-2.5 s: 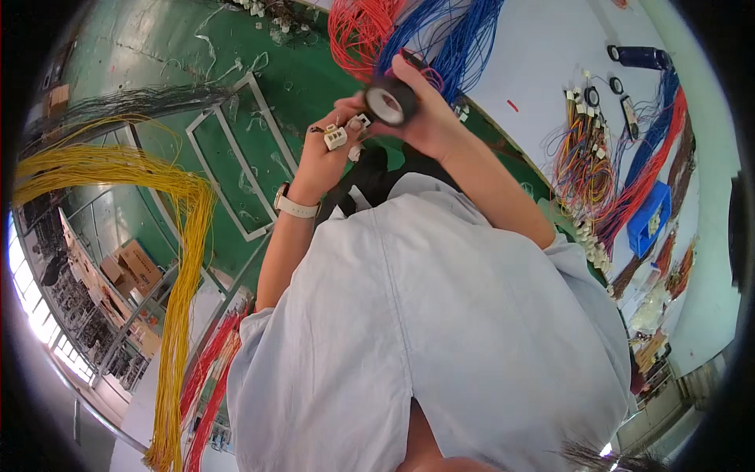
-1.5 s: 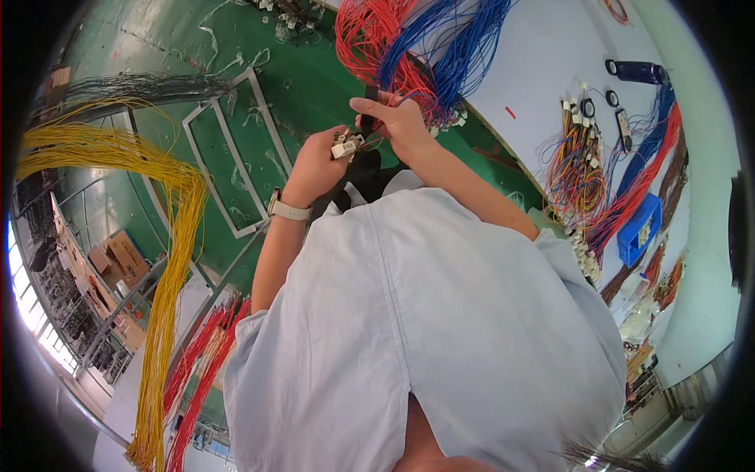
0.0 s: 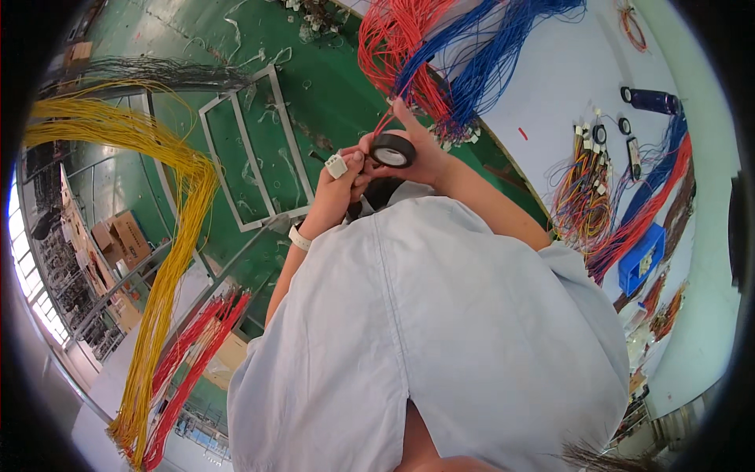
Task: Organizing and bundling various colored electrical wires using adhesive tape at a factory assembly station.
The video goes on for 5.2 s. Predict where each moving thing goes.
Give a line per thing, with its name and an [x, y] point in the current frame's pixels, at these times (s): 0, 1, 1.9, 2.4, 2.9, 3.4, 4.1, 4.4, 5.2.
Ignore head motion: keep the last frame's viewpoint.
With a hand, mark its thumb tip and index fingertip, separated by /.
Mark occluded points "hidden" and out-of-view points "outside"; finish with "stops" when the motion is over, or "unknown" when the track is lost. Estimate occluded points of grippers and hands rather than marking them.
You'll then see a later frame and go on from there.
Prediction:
black tape roll: [393, 150] [376, 151] [393, 107] [410, 142] [418, 139] [451, 184] [392, 138] [362, 117] [402, 114]
multicolored wire harness with white connectors: [360, 153] [359, 168] [365, 162] [360, 158] [386, 141] [434, 172] [402, 157] [363, 155] [360, 136]
left hand: [356, 149]/[369, 162] [354, 161]/[367, 175] [357, 156]/[368, 173] [348, 155]/[359, 171] [389, 134]/[390, 146] [424, 174]/[427, 165] [402, 151]/[409, 163] [358, 148]/[367, 157] [350, 137]/[360, 144]
right hand: [390, 118]/[369, 145] [385, 155]/[363, 127] [382, 119]/[380, 99] [405, 122]/[389, 125] [414, 123]/[397, 127] [446, 160]/[437, 165] [410, 144]/[400, 133] [383, 119]/[353, 133] [404, 76]/[377, 103]

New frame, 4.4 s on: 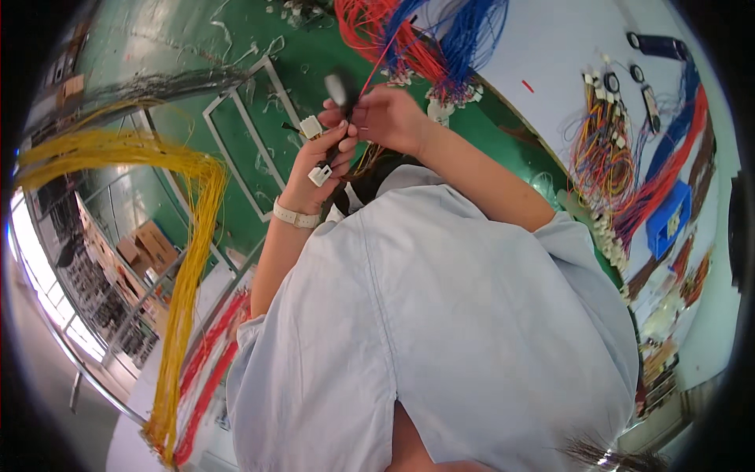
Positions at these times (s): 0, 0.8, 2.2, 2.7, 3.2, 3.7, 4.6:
black tape roll: [339, 91] [373, 76] [396, 65] [407, 85] [379, 62] [420, 75] hidden
multicolored wire harness with white connectors: [346, 130] [336, 111] [371, 99] [365, 99] [384, 109] [374, 105] [432, 105]
left hand: [340, 124]/[350, 131] [328, 114]/[339, 118] [362, 103]/[370, 117] [348, 104]/[355, 116] [378, 113]/[384, 129] [359, 113]/[368, 127] [429, 112]/[422, 107]
right hand: [359, 89]/[333, 109] [371, 41]/[345, 73] [389, 86]/[370, 54] [403, 68]/[376, 74] [388, 77]/[376, 70] [423, 39]/[389, 47] [438, 102]/[436, 113]

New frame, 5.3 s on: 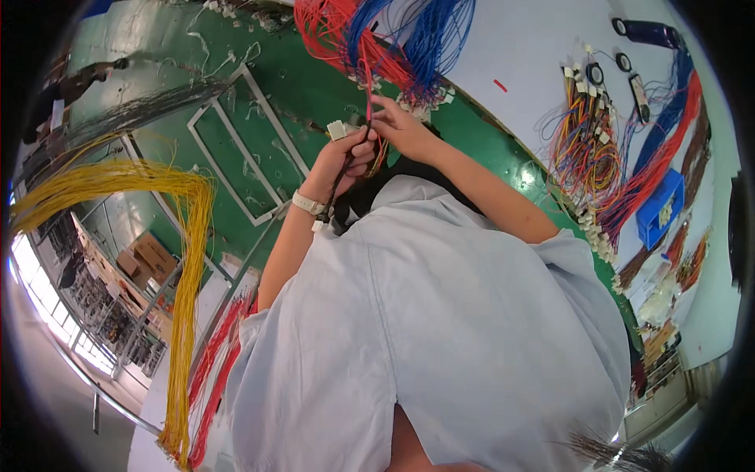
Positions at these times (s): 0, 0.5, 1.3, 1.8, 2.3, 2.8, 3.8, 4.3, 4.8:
black tape roll: hidden [365, 98] hidden hidden [525, 52] stops
multicolored wire harness with white connectors: [366, 132] [349, 135] [370, 104] [360, 98] [307, 170] [288, 352] [383, 280] [475, 310] [440, 269]
left hand: [362, 129]/[371, 137] [345, 128]/[351, 128] [357, 104]/[365, 113] [352, 97]/[366, 105] [274, 169]/[283, 148] [247, 386]/[261, 385] [342, 218]/[355, 215] [462, 291]/[472, 284] [300, 251]/[307, 250]
right hand: [373, 119]/[366, 112] [394, 60]/[346, 104] [380, 103]/[380, 102] [510, 34]/[520, 22] [315, 167]/[328, 161] [302, 345]/[303, 338] [437, 338]/[431, 329] [496, 318]/[494, 315] [628, 287]/[625, 293]

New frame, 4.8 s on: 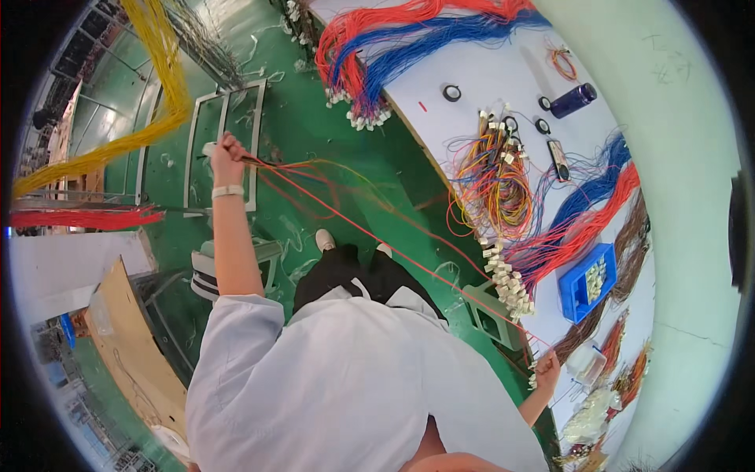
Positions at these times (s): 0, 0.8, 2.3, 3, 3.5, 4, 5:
multicolored wire harness with white connectors: [313, 186] [111, 228] [129, 90] [131, 58] [106, 88] [98, 128] [237, 103]
left hand: [218, 134]/[224, 133] [41, 238]/[43, 238] unknown
right hand: [553, 350]/[549, 357] [449, 165]/[461, 166] [158, 127]/[147, 92] [164, 81]/[148, 116] [167, 130]/[155, 123] [146, 153]/[162, 154] [378, 79]/[387, 99]

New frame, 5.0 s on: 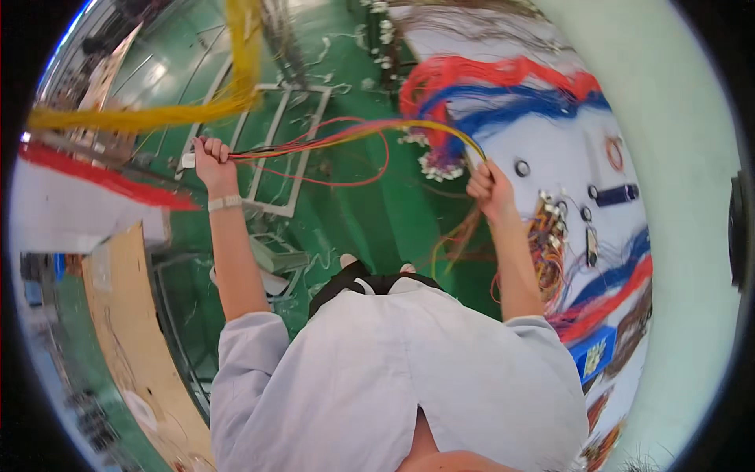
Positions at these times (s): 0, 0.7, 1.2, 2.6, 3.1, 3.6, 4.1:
multicolored wire harness with white connectors: [354, 132] [462, 154] [321, 66] [416, 98] [400, 53] [396, 43] [395, 49]
left hand: [197, 135]/[203, 142] [420, 95]/[426, 113] unknown
right hand: [489, 157]/[491, 178] [482, 225]/[505, 185] [357, 107]/[352, 36] [405, 49]/[406, 61] [394, 75]/[402, 73] [413, 58]/[413, 60] [354, 69]/[356, 73]

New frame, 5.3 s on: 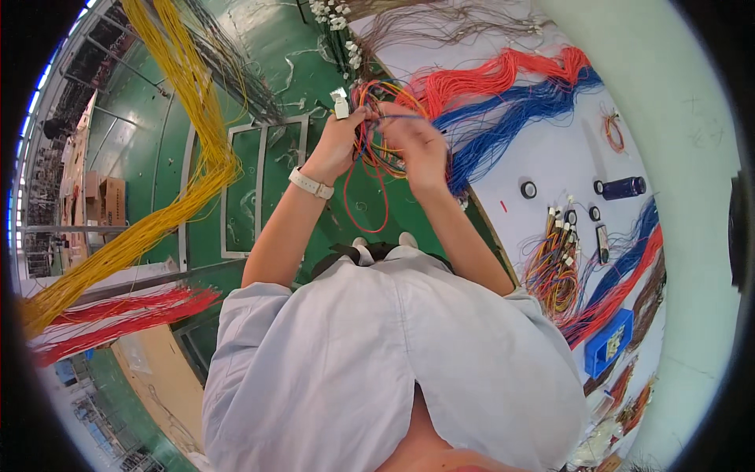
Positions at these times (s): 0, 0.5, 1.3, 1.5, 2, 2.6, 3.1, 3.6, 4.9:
multicolored wire harness with white connectors: [377, 136] [392, 181] [381, 185] [390, 182] [525, 277] [589, 291] [571, 267] hidden hidden
left hand: [366, 107]/[372, 112] [366, 145]/[371, 142] [355, 160]/[360, 156] [364, 144]/[369, 144] [538, 228]/[538, 241] [573, 267]/[572, 269] [223, 172]/[224, 168] [195, 221]/[201, 222] [246, 81]/[249, 81]
right hand: [393, 126]/[390, 113] [378, 134]/[377, 131] [369, 144]/[369, 155] [340, 217]/[350, 226] [496, 283]/[508, 279] [566, 287]/[569, 290] [520, 198]/[532, 185] outside unknown

